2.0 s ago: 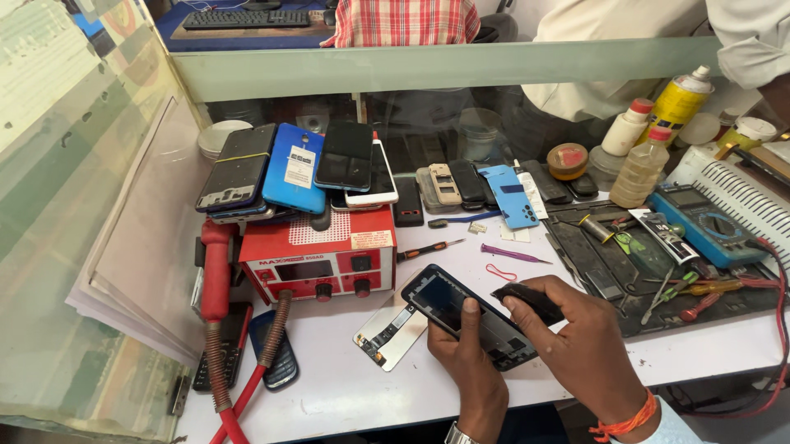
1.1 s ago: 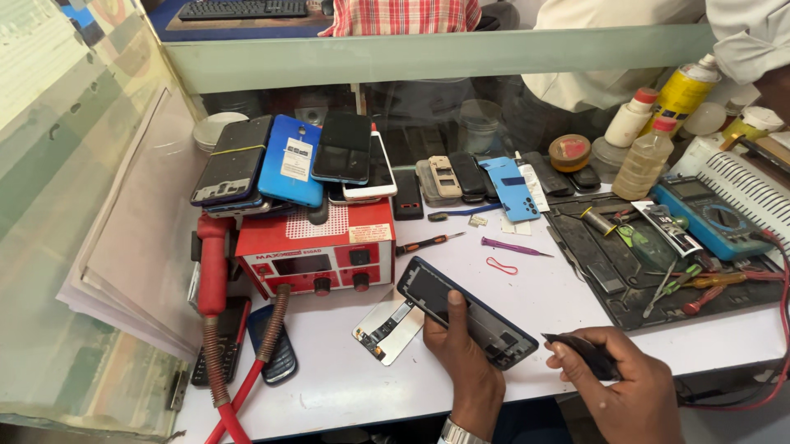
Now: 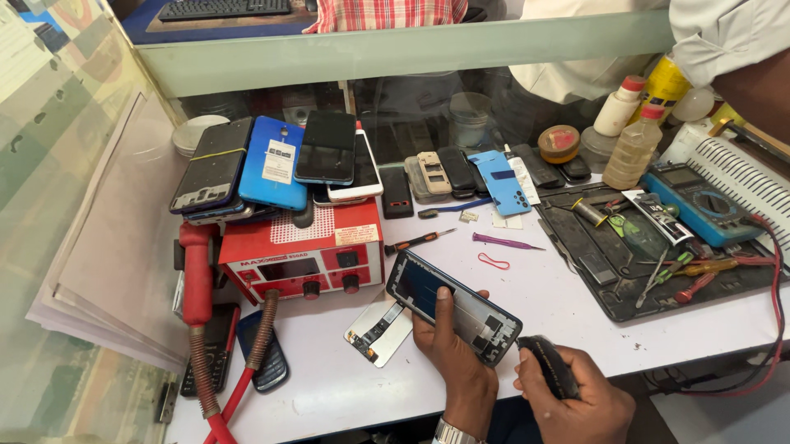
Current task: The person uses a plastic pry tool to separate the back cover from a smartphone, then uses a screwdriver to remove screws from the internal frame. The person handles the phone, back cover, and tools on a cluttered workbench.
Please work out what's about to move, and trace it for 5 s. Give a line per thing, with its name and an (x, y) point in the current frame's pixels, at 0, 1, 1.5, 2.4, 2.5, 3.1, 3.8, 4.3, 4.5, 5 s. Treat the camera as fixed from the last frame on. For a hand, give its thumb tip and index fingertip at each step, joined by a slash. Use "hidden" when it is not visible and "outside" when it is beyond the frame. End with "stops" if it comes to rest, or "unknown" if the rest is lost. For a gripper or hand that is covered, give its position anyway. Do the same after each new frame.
dark smartphone frame with blue back cover: (454, 308) (457, 310) (457, 310) (464, 310) (467, 312) (472, 313) (475, 312) stops
flat black pry tool: (549, 366) (554, 366) (555, 363) (573, 360) (575, 360) (568, 350) (537, 328) (544, 315) (535, 316) (535, 320)
left hand: (446, 289)/(443, 283) (448, 295)/(449, 287) (451, 290)/(453, 289) (465, 290)/(459, 287) (470, 291)/(461, 288) (480, 298)/(466, 289) (488, 293)/(474, 288) (477, 291)/(470, 287) (486, 293)/(476, 288) (505, 300)/(477, 289)
right hand: (525, 352)/(535, 350) (527, 348)/(528, 346) (532, 347)/(529, 347) (542, 347)/(539, 352) (545, 347)/(540, 355) (548, 352)/(549, 346) (536, 339)/(528, 309) (540, 322)/(549, 308) (525, 320)/(530, 305) (513, 314)/(516, 295)

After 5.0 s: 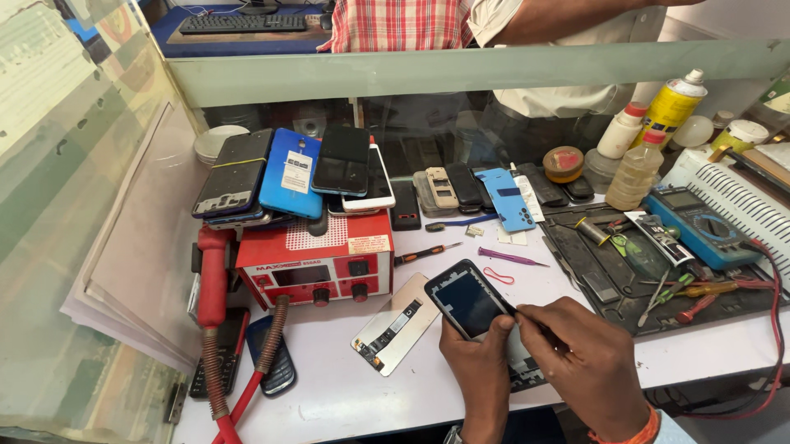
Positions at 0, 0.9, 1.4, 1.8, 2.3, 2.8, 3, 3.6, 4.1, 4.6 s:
dark smartphone frame with blue back cover: (488, 321) (497, 323) (506, 316) (504, 325) (497, 328) (491, 329) (490, 331) (486, 331) (484, 330) (479, 328)
flat black pry tool: (543, 331) (533, 300) (541, 292) (523, 300) (524, 319) (508, 308) (507, 312) (503, 331) (491, 319) (482, 313)
left hand: (513, 311)/(485, 301) (506, 313)/(498, 299) (556, 344)/(447, 285) (544, 357)/(472, 279) (532, 354)/(438, 281) (524, 357)/(439, 285) (525, 357)/(437, 284) (519, 360)/(435, 286) stops
right hand: (521, 324)/(525, 306) (523, 308)/(523, 299) (520, 296)/(536, 321) (502, 311)/(538, 334) (505, 317)/(515, 308) (497, 312)/(514, 316) (498, 319)/(515, 323) (512, 353)/(507, 324) (516, 346)/(506, 312) (499, 340)/(490, 309)

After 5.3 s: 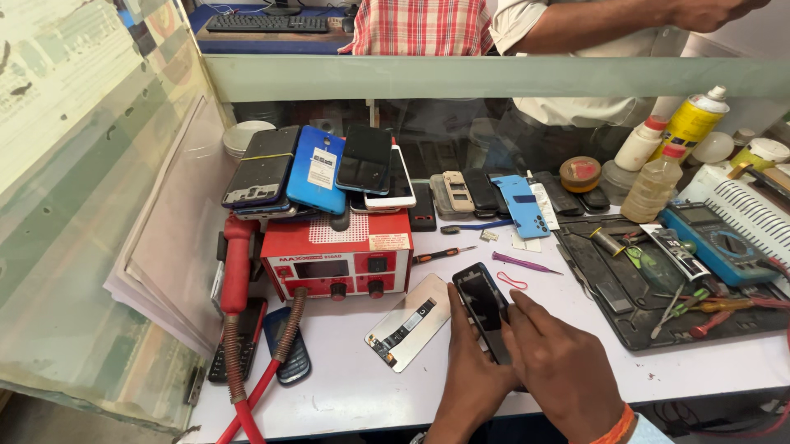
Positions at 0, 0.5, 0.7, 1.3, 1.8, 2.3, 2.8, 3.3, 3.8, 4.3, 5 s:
flat black pry tool: (507, 317) (505, 319) (504, 320) (501, 323) (501, 318) (500, 318) (494, 312) (492, 305) hidden hidden (506, 297)
right hand: (509, 330)/(516, 308) (510, 330)/(518, 309) (515, 334)/(516, 311) (523, 353)/(512, 324) (523, 353)/(504, 312) (514, 345)/(501, 308) (505, 339)/(499, 305) (502, 327)/(494, 292) (498, 319)/(497, 292) (491, 312)/(490, 292) (490, 290)/(493, 274)

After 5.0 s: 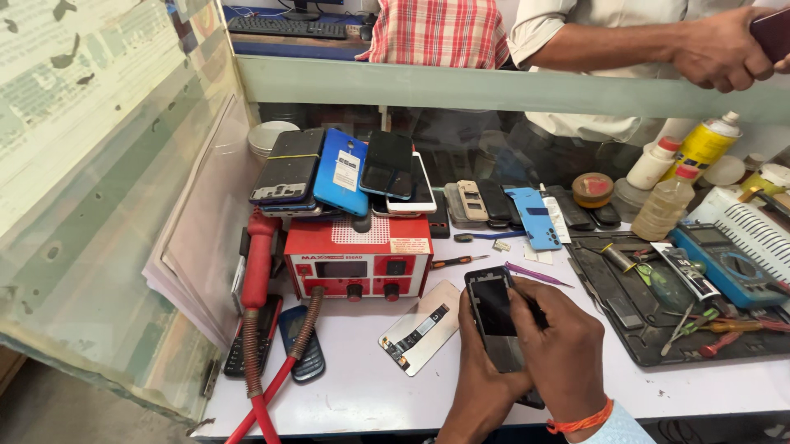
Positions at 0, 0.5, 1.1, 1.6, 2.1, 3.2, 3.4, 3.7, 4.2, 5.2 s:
dark smartphone frame with blue back cover: (502, 334) (502, 335) (502, 334) (498, 331) (501, 331) (507, 337) (513, 338) (529, 329) (551, 356) (511, 341)
flat black pry tool: (531, 305) (534, 301) (530, 289) (526, 292) (534, 274) (537, 311) (549, 315) (582, 333) (603, 350) (554, 351)
left hand: (544, 370)/(471, 285) (544, 373)/(472, 284) (550, 371)/(466, 287) (547, 360)/(458, 285) (539, 363)/(455, 287) (537, 368)/(470, 286) (547, 380)/(476, 281) (531, 364)/(492, 278) (503, 353)/(539, 313) (482, 320)/(451, 300)
right hand: (515, 297)/(519, 282) (518, 287)/(523, 284) (513, 277)/(522, 276) (513, 291)/(522, 285) (515, 278)/(523, 279) (516, 319)/(507, 307) (533, 334)/(523, 303) (557, 362)/(555, 320) (569, 374)/(563, 337) (535, 370)/(533, 348)

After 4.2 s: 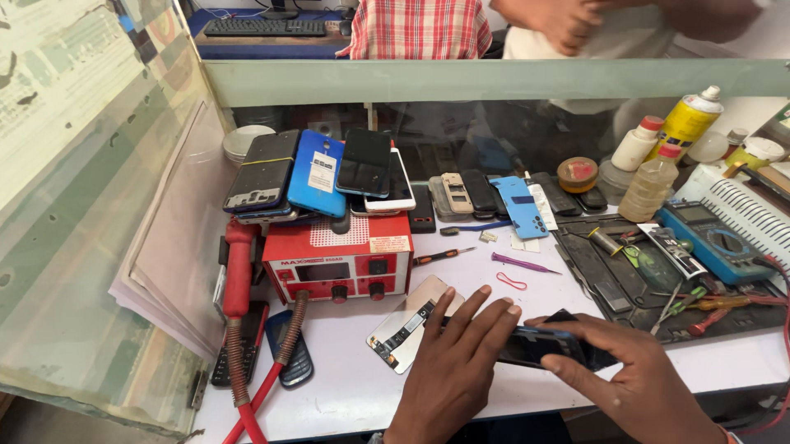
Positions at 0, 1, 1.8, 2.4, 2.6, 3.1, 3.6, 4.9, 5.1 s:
dark smartphone frame with blue back cover: (528, 348) (493, 335) (481, 331) (481, 326) (482, 326) (481, 324) stops
flat black pry tool: (580, 339) (536, 341) (520, 349) (575, 335) (575, 351) (582, 383) (543, 365) (537, 376) (532, 374)
left hand: (481, 348)/(513, 306) (461, 316)/(431, 297) (480, 331)/(430, 284) (474, 326)/(419, 283) (475, 325)/(423, 280) (478, 319)/(422, 284) (476, 316)/(425, 282) stops
right hand: (546, 366)/(541, 328) (519, 362)/(516, 339) (494, 372)/(491, 336) (566, 335)/(568, 289) (569, 359)/(574, 337) (558, 376)/(566, 366) (547, 377)/(549, 362) (541, 382)/(549, 381) (544, 389)/(544, 367)

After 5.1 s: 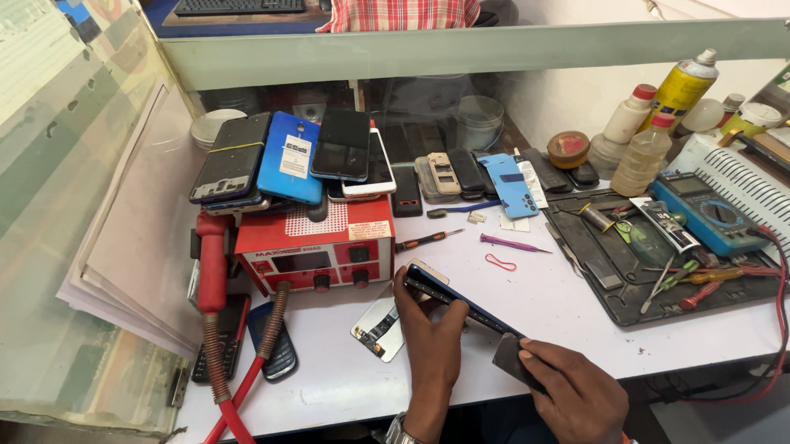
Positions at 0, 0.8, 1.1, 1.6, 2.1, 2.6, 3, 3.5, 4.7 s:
flat black pry tool: (517, 360) (520, 362) (523, 360) (522, 358) (524, 359) (520, 366) (515, 361) (538, 355) (561, 319)
left hand: (463, 301)/(411, 268) (464, 301)/(405, 269) (462, 303)/(403, 269) (472, 308)/(415, 283) (480, 305)/(453, 286) (475, 307)/(444, 280) (477, 305)/(441, 277) (475, 301)/(454, 284) (485, 295)/(469, 279)
right hand: (530, 375)/(529, 353) (540, 379)/(531, 353) (544, 372)/(531, 347) (527, 360)/(531, 349) (525, 362)/(526, 344) (534, 375)/(528, 349) (531, 380)/(526, 347) (518, 344)/(526, 335) (550, 331)/(545, 320)

